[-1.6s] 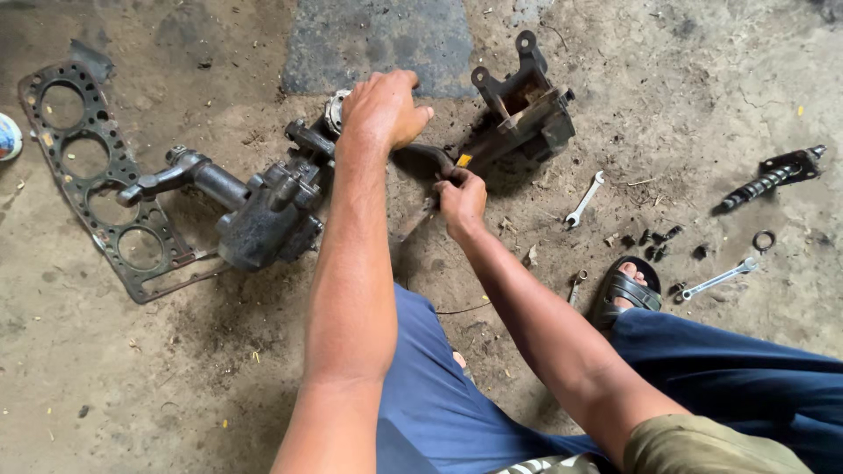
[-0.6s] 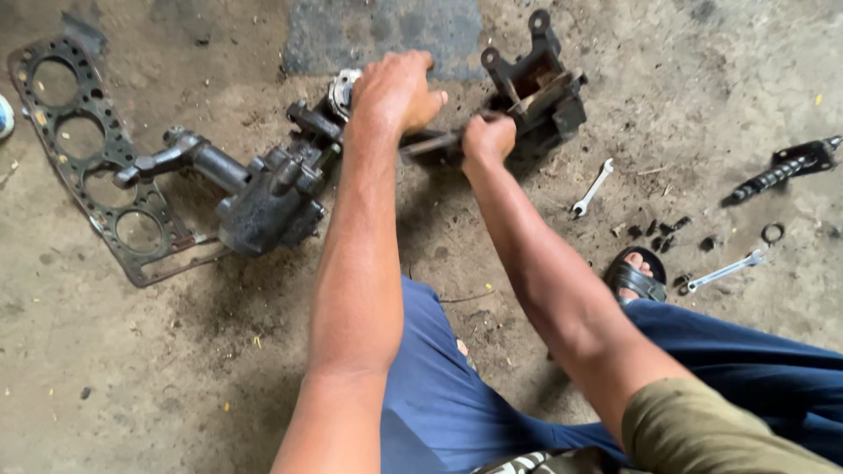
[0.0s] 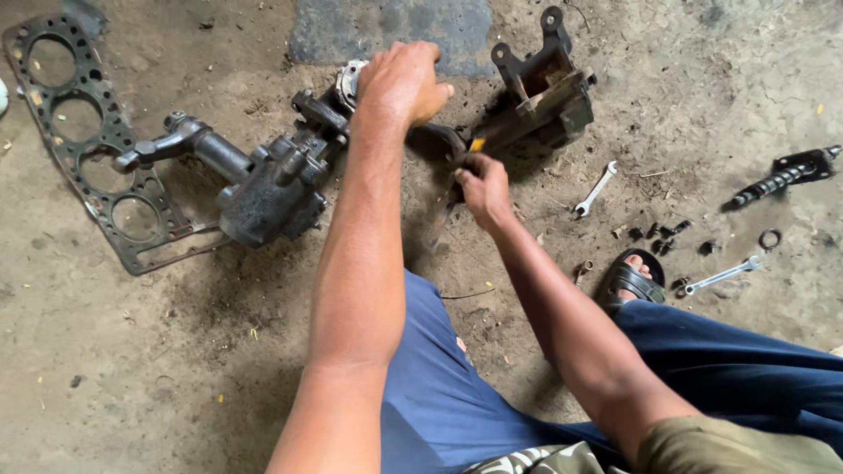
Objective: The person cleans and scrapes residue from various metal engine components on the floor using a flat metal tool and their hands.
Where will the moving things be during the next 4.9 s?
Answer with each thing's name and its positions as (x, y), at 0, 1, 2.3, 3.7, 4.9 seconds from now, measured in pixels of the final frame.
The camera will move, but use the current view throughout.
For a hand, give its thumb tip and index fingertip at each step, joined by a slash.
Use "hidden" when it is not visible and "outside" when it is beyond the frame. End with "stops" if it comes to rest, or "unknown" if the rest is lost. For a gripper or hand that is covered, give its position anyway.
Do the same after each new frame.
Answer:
flat metal blade with yellow tip: (454, 194) (433, 137) (439, 166) (545, 156) (664, 117)
left hand: (447, 92)/(432, 63) (448, 97)/(432, 64) (450, 102)/(438, 68) (453, 92)/(438, 59) (422, 152)/(399, 145)
right hand: (459, 167)/(456, 158) (454, 127)/(459, 126) (451, 136)/(456, 122) (536, 156)/(539, 161) (670, 120)/(654, 113)

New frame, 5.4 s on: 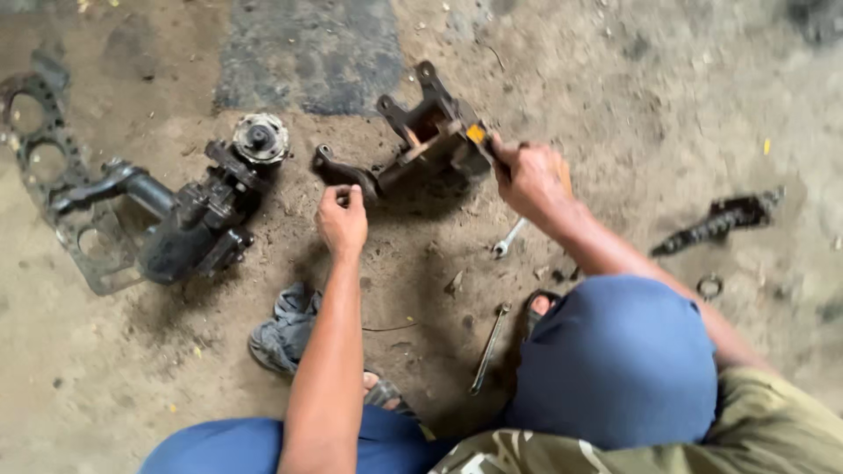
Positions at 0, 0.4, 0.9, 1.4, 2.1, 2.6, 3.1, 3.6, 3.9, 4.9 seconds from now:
flat metal blade with yellow tip: (506, 166) (504, 177) (493, 159) (487, 147) (523, 101) (518, 101) (493, 132) (500, 124) (489, 117) (518, 97)
left hand: (356, 176)/(348, 180) (427, 87)/(395, 69) (430, 91)/(403, 81) (427, 95)/(406, 91) (420, 98)/(404, 95) (425, 102)/(406, 99) (428, 104)/(409, 101) (429, 104)/(408, 101) (430, 104)/(408, 98) (420, 103)/(408, 95)
right hand: (496, 153)/(488, 132) (483, 156)/(473, 135) (469, 146)/(468, 138) (465, 139)/(464, 135) (501, 90)/(489, 76) (486, 101)/(486, 104) (474, 120)/(478, 118) (478, 114)/(481, 106) (470, 115)/(476, 101) (491, 98)/(490, 90)

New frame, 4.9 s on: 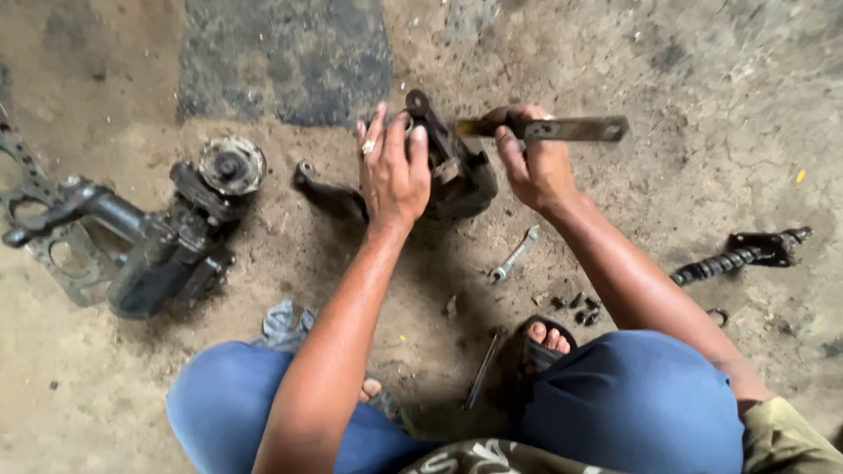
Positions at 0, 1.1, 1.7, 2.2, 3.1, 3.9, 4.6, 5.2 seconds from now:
flat metal blade with yellow tip: (537, 129) (536, 140) (557, 210) (524, 206) (551, 151) (544, 156) (537, 160) (593, 199)
rusty steering gearbox housing with arm: (443, 174) (454, 165) (461, 169) (465, 170) (455, 167) (462, 167) (461, 161) (461, 159)
right hand: (505, 129)/(504, 116) (495, 122)/(486, 112) (525, 174)/(526, 174) (516, 203)/(514, 191) (523, 150)/(523, 138) (503, 145)/(501, 128) (501, 142)/(498, 129) (534, 190)/(534, 178)

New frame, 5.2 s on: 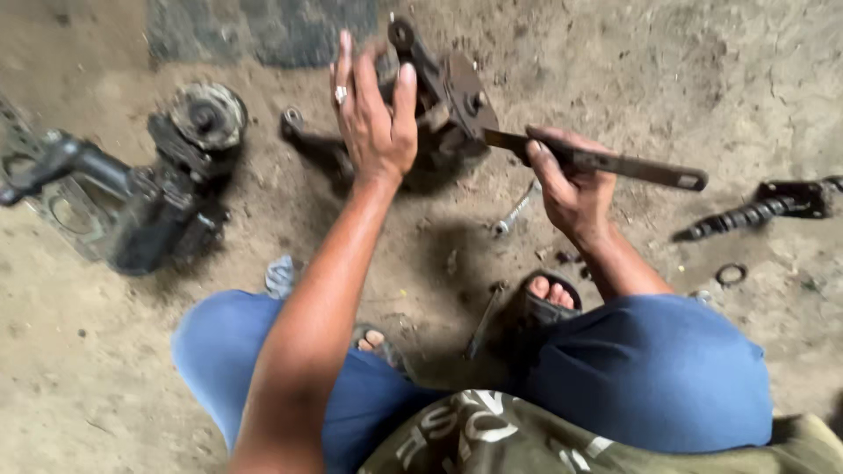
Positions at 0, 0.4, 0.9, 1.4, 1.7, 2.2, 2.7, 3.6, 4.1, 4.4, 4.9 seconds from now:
flat metal blade with yellow tip: (586, 158) (543, 174) (559, 87) (611, 102) (597, 85) (618, 125) (619, 123) (520, 68) (545, 140) (657, 131) (628, 141)
rusty steering gearbox housing with arm: (437, 118) (432, 133) (431, 138) (422, 147) (421, 145) (398, 168) (396, 168) (388, 181) (385, 218) (385, 218) (391, 245)
left hand: (404, 85)/(375, 60) (407, 85)/(380, 61) (406, 74)/(377, 48) (379, 75)/(350, 58) (316, 135)/(291, 123) (361, 54)/(358, 75) (392, 74)/(369, 72) (405, 170)/(339, 109) (320, 154)/(312, 130) (350, 134)/(323, 104) (327, 146)/(318, 121)
right hand: (521, 150)/(521, 136) (492, 169)/(489, 159) (509, 105)/(506, 97) (539, 113)/(532, 103) (526, 97)/(520, 79) (550, 130)/(546, 114) (567, 121)/(568, 99) (497, 84)/(503, 79) (488, 135)/(487, 130) (583, 139)/(596, 133) (551, 149)/(565, 144)

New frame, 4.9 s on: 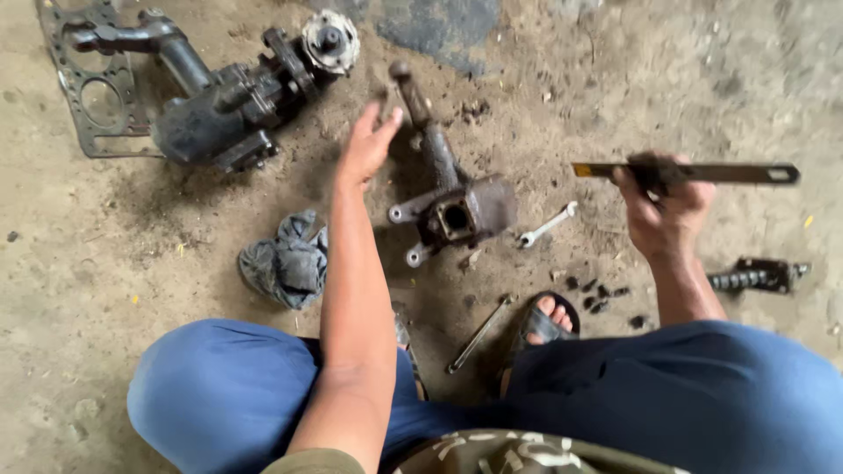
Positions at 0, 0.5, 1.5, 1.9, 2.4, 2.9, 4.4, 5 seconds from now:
flat metal blade with yellow tip: (685, 172) (674, 238) (659, 142) (655, 159) (529, 189) (569, 159) (588, 160) (574, 182)
rusty steering gearbox housing with arm: (454, 204) (460, 230) (487, 192) (470, 163) stops
left hand: (402, 109)/(392, 90) (429, 68)/(414, 71) (453, 51)/(440, 39) (430, 54)/(407, 25) (366, 125)/(358, 91) (399, 165)/(399, 145) (338, 165)/(340, 161) (415, 124)/(406, 122)
right hand: (617, 167)/(632, 165) (614, 221)/(624, 213) (591, 141)/(593, 128) (604, 164)/(599, 159) (509, 158)/(502, 157) (543, 139)/(541, 135) (559, 148)/(556, 138) (555, 170)/(550, 165)

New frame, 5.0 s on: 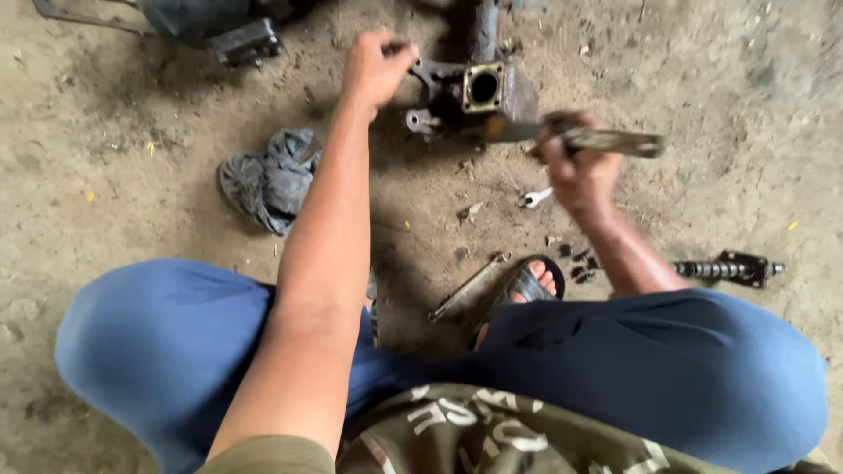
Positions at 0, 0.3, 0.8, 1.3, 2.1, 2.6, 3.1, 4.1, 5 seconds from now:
flat metal blade with yellow tip: (574, 137) (537, 149) (539, 152) (524, 147) (531, 167) (476, 215) stops
rusty steering gearbox housing with arm: (479, 90) (479, 90) (479, 90) (479, 90) (455, 105) (458, 118) (432, 130) (523, 101) (548, 65)
left hand: (411, 59)/(402, 56) (411, 84)/(409, 83) (414, 108)/(411, 93) (418, 109)/(418, 96) (417, 99)/(417, 85) (412, 80)/(418, 91) (405, 120)/(407, 117) (419, 82)/(414, 69) (417, 96)/(413, 81)
right hand: (550, 133)/(545, 127) (528, 141)/(534, 133) (515, 148)/(522, 136) (503, 135)/(506, 129) (489, 160)/(490, 154) (501, 252)/(503, 252) outside (606, 10)/outside (583, 40)/(572, 11)

